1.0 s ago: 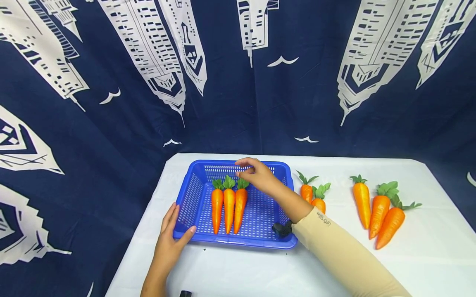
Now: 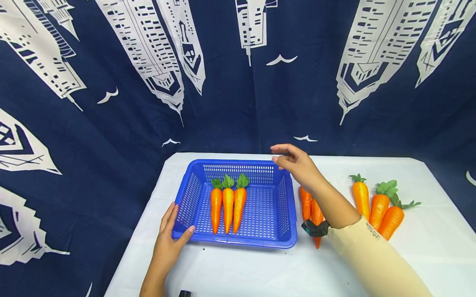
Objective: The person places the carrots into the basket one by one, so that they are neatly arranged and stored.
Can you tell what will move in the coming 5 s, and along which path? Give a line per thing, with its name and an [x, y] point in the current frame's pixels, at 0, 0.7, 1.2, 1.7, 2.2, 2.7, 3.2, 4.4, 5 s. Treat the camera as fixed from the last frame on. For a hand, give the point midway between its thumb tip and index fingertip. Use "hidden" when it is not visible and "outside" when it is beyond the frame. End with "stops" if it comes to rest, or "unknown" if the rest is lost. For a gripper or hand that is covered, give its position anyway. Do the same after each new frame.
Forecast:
orange toy carrot with green leaves: [318, 216] [318, 216] [318, 216] [318, 216] [317, 221] [318, 221] [320, 219] [323, 211] [307, 208]
right hand: [277, 153] [304, 169] [318, 186] [326, 194] [324, 203] [324, 207] [325, 205] [332, 192] [316, 185]

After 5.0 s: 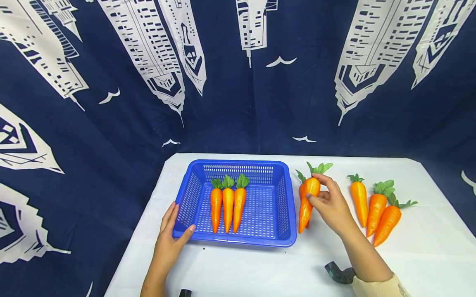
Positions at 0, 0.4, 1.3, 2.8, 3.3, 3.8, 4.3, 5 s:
orange toy carrot with green leaves: [308, 201] [298, 195] [278, 178] [247, 176] [244, 189] [246, 199] [244, 205] [240, 210]
light orange toy carrot with green leaves: [239, 208] [239, 208] [239, 208] [239, 208] [239, 208] [239, 208] [233, 208] [228, 210]
yellow-orange toy carrot with green leaves: [228, 209] [228, 209] [228, 209] [228, 209] [228, 209] [228, 209] [223, 209] [218, 210]
right hand: [315, 184] [304, 179] [284, 161] [252, 163] [248, 176] [250, 186] [249, 194] [246, 200]

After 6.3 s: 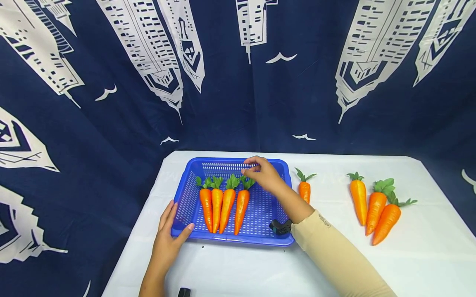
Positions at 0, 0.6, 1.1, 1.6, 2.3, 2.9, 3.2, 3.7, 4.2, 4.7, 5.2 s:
dark orange toy carrot with green leaves: [304, 193] [304, 193] [304, 193] [304, 193] [304, 193] [305, 204] [305, 203] [306, 201] [306, 195] [307, 190] [303, 182]
right hand: [249, 168] [262, 157] [282, 156] [297, 164] [307, 176] [307, 184] [306, 186] [309, 185] [310, 178] [312, 169] [308, 158]

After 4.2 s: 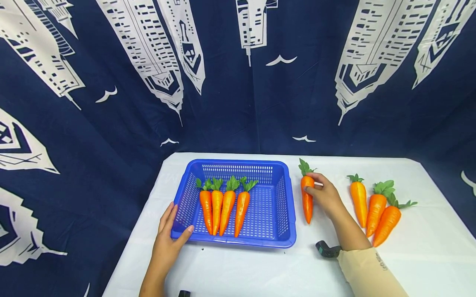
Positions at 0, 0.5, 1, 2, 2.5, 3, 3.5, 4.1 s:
dark orange toy carrot with green leaves: [307, 197] [308, 191] [304, 181] [271, 175] [258, 177] [250, 187] [247, 200] [247, 204]
right hand: [310, 180] [312, 170] [308, 160] [277, 155] [263, 159] [255, 170] [251, 187] [255, 192]

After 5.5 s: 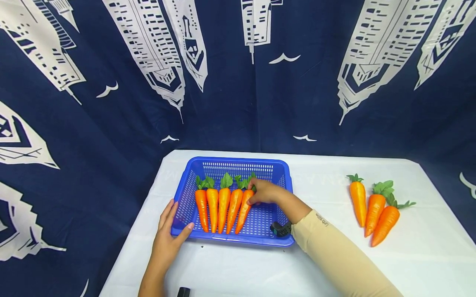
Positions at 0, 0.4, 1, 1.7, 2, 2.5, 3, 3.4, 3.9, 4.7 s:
right hand: [253, 197] [253, 196] [253, 181] [259, 162] [268, 157] [293, 154] [319, 158] [340, 164] [363, 175] [360, 184]

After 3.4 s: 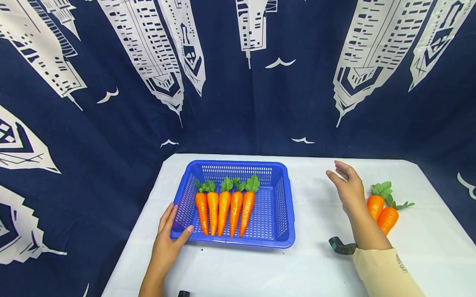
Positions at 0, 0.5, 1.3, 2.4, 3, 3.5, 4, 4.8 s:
yellow-orange toy carrot with short leaves: [356, 201] [356, 201] [354, 197] [343, 200] [336, 192] [326, 188] [313, 184] [284, 179]
right hand: [338, 165] [360, 176] [357, 185] [353, 188] [347, 179] [334, 170] [321, 167] [291, 161]

